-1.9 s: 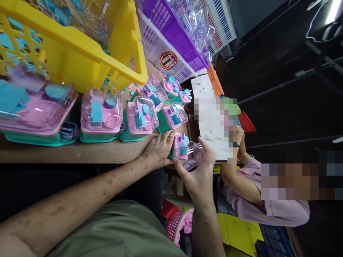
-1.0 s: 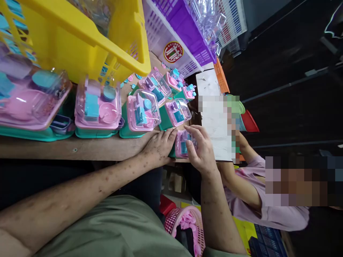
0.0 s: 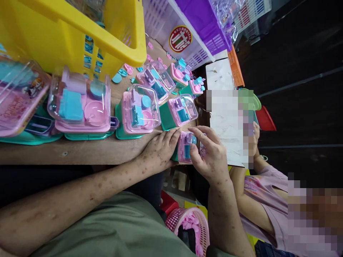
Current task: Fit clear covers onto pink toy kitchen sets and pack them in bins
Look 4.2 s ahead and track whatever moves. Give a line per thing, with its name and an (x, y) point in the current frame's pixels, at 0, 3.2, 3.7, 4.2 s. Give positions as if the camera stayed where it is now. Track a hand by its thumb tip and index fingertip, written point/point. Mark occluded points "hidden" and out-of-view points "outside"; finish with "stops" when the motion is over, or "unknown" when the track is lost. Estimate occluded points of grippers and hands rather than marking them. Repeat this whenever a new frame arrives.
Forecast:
covered pink and teal toy kitchen set: (20, 104) hidden hidden outside

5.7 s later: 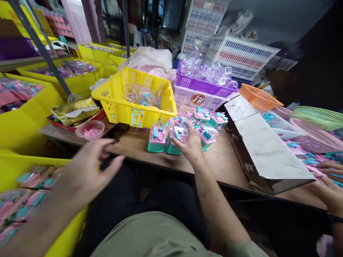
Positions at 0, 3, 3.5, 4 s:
covered pink and teal toy kitchen set: (158, 138) outside outside outside
covered pink and teal toy kitchen set: (177, 137) hidden outside outside
right hand: (176, 136)/(189, 122) outside outside outside

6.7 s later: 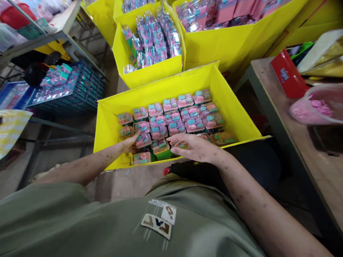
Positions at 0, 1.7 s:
left hand: (144, 132)/(143, 141) outside

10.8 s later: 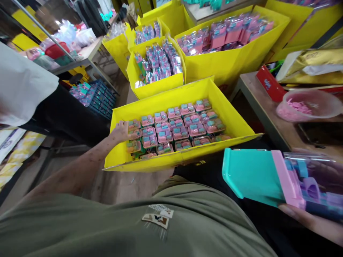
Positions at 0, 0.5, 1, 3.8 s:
covered pink and teal toy kitchen set: hidden (167, 131) (130, 148) (134, 155)
left hand: (136, 134)/(130, 123) (185, 133)/(187, 129) (138, 146)/(134, 149) unknown

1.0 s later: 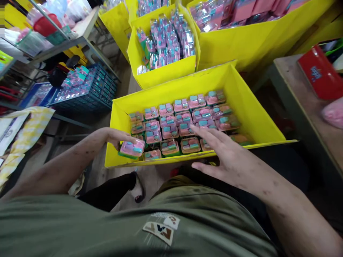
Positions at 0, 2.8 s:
covered pink and teal toy kitchen set: (132, 148) (137, 156)
right hand: (194, 161)/(192, 125) (229, 174)/(222, 160)

